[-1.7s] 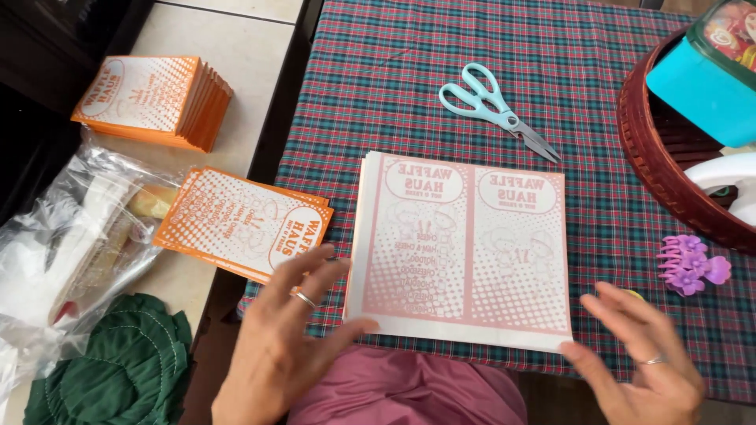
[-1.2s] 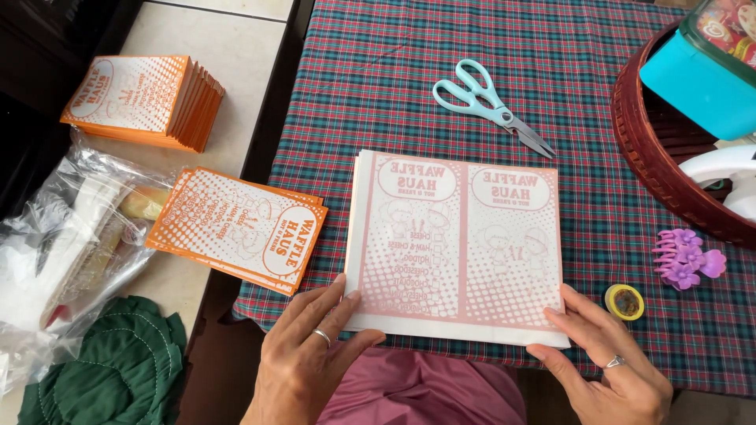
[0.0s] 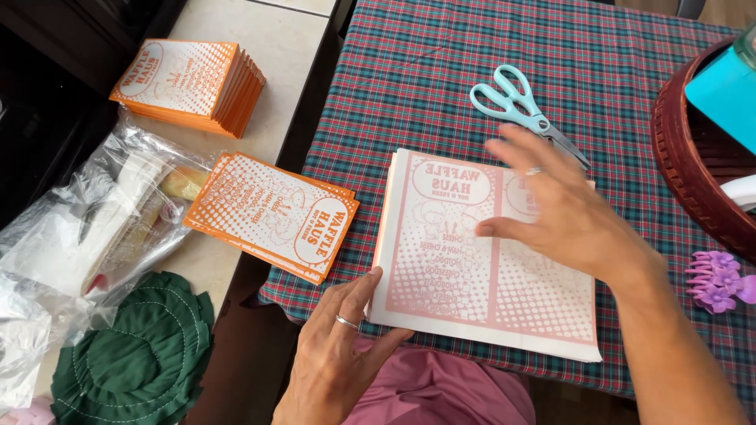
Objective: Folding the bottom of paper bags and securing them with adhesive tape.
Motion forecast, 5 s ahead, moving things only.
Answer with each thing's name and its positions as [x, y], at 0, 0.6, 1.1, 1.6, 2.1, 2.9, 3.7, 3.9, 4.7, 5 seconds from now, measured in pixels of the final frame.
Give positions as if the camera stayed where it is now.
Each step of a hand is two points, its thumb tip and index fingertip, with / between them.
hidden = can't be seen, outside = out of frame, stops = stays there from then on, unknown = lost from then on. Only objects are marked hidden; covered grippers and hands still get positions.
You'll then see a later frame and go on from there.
left hand: [408, 328]/[374, 275] [396, 326]/[375, 279] [401, 333]/[381, 289] [399, 326]/[382, 296] [399, 325]/[384, 304] [396, 326]/[382, 300] [393, 324]/[381, 304] [392, 320]/[383, 305] stops
right hand: [482, 232]/[492, 145] [568, 371]/[592, 301] [565, 352]/[599, 310] [582, 355]/[591, 330] [581, 350]/[584, 332] [577, 353]/[581, 338] [575, 351]/[579, 340] [575, 352]/[579, 340] [495, 344]/[503, 331] [465, 333]/[474, 318]

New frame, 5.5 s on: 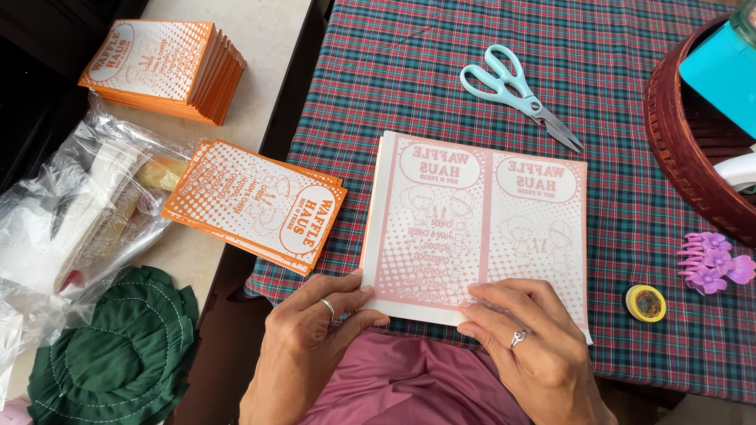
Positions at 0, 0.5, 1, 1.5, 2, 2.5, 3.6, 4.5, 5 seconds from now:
left hand: [382, 318]/[368, 295] [387, 319]/[367, 292] [383, 303]/[375, 296] [383, 317]/[365, 289] [384, 315]/[372, 297] [387, 313]/[370, 297] [384, 295]/[373, 291] [384, 286]/[367, 298] [382, 286]/[365, 300]
right hand: [458, 323]/[464, 308] [458, 313]/[466, 303] [454, 324]/[465, 307] [461, 306]/[465, 304] [462, 306]/[464, 302] [463, 305]/[466, 301] [466, 313]/[472, 305] [469, 304]/[472, 302] [468, 307]/[472, 303]

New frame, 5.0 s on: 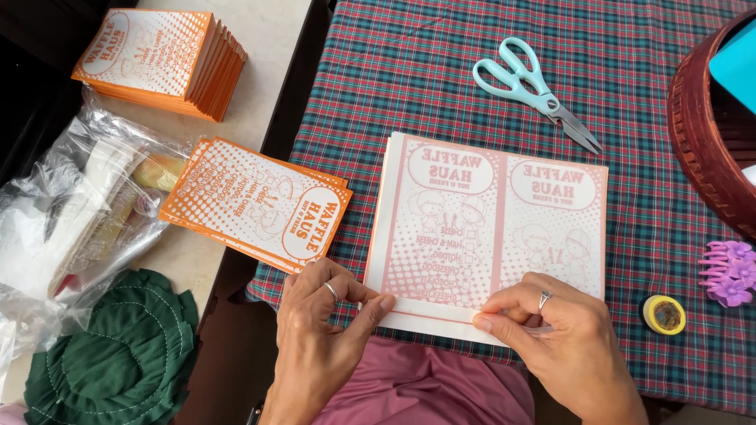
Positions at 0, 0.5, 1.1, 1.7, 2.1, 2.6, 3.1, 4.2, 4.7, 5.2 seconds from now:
left hand: [389, 297]/[371, 312] [389, 296]/[367, 313] [389, 309]/[418, 305] [411, 355]/[428, 309] [427, 344]/[473, 315] [442, 346]/[487, 316] [436, 339]/[498, 317] [418, 314]/[504, 315] [427, 313]/[508, 317] [407, 307]/[509, 316]
right hand: [479, 320]/[484, 315] [478, 319]/[485, 314] [477, 320]/[485, 316] [479, 319]/[487, 316] [507, 324]/[515, 321] [504, 322]/[513, 317] [525, 320]/[535, 327] [529, 322]/[540, 326] [547, 327]/[551, 328] [551, 327]/[558, 327]

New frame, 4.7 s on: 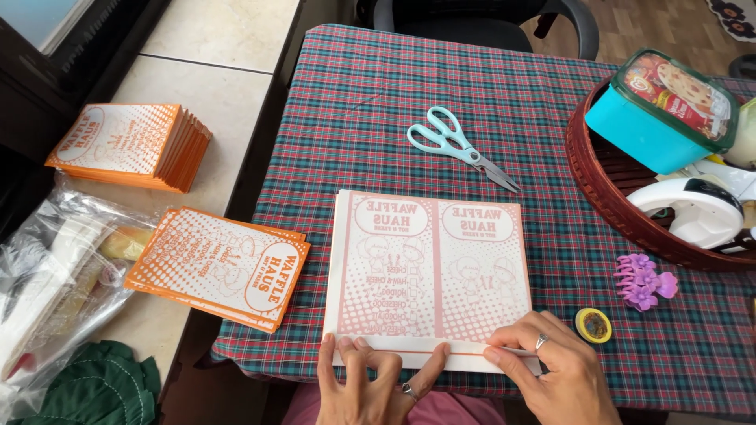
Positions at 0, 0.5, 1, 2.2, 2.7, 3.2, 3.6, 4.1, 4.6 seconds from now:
small round yellow cap: [593, 325] [593, 325] [593, 325] [593, 324] [553, 344] [536, 357] [533, 361] [536, 354] [542, 357]
left hand: [380, 348]/[447, 341] [363, 346]/[447, 341] [364, 349]/[447, 342] [359, 347]/[444, 340] [387, 365]/[443, 343] [397, 368]/[445, 344] [400, 373]/[445, 347] [393, 371]/[445, 345] [400, 373]/[446, 346]
right hand: [487, 349]/[492, 349] [491, 348]/[497, 347] [501, 352]/[502, 346] [577, 333]/[589, 326] [536, 351]/[550, 331] [522, 369]/[525, 346] [513, 369]/[517, 351] [517, 364]/[524, 342] [525, 363]/[533, 342]

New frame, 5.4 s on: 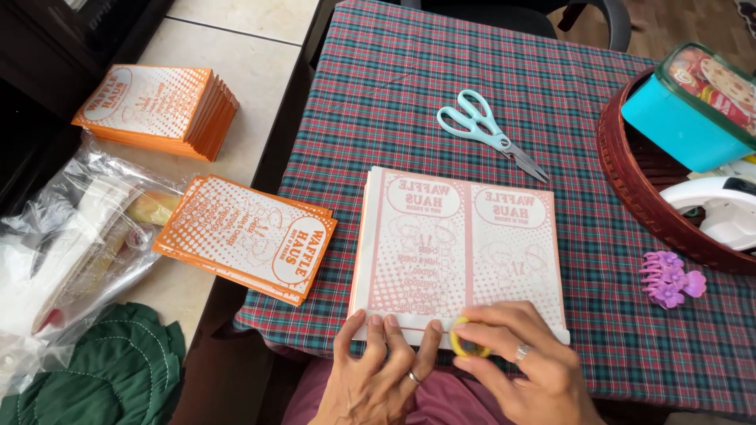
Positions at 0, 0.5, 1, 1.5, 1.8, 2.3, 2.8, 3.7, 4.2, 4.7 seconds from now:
small round yellow cap: [470, 338] [487, 335] [509, 340] [514, 331] [480, 333] [643, 346] [440, 324] [446, 322] [347, 302] [305, 259]
left hand: [410, 362]/[438, 324] [408, 359]/[438, 326] [414, 358]/[441, 328] [414, 361]/[430, 320] [410, 355]/[434, 322] [404, 352]/[435, 323] [417, 355]/[423, 319] [461, 358]/[445, 330] [357, 320]/[350, 300] [319, 271]/[312, 248]
right hand: [456, 354]/[460, 328] [467, 350]/[485, 314] [484, 361]/[506, 318] [495, 344]/[508, 313] [465, 350]/[479, 319] [618, 341]/[648, 328] [423, 343]/[441, 303] [461, 342]/[458, 324] [457, 341]/[459, 325] [455, 343]/[461, 324]

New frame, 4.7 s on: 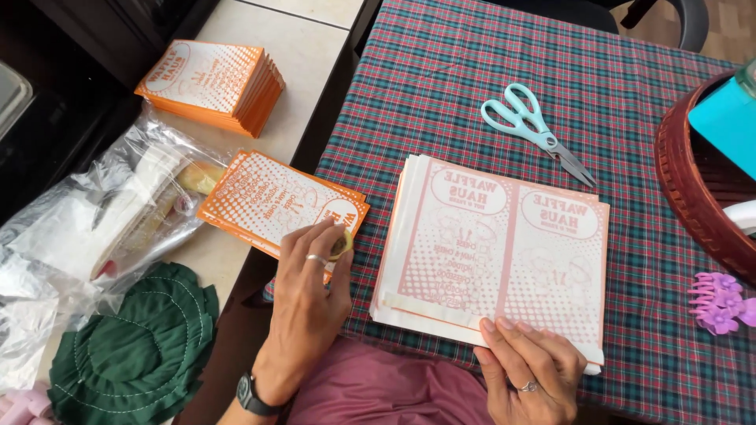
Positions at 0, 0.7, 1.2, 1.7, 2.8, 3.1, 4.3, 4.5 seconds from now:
printed Waffle Haus paper sheet: [504, 254] [505, 252] [504, 257] [492, 258] [482, 234] stops
small round yellow cap: [338, 243] [364, 249] stops
left hand: [350, 256]/[346, 233] [391, 323]/[401, 309] [399, 309]/[383, 316] [410, 342]/[443, 311] [513, 340]/[499, 353] [529, 340]/[521, 339] [541, 321]/[512, 322] [541, 321]/[512, 321]
right hand: [479, 344]/[488, 326] [477, 345]/[487, 326] [472, 347]/[482, 323] [491, 340]/[481, 334] [563, 348]/[566, 337] [560, 347]/[560, 339] [565, 337]/[572, 342] [563, 337]/[570, 341]

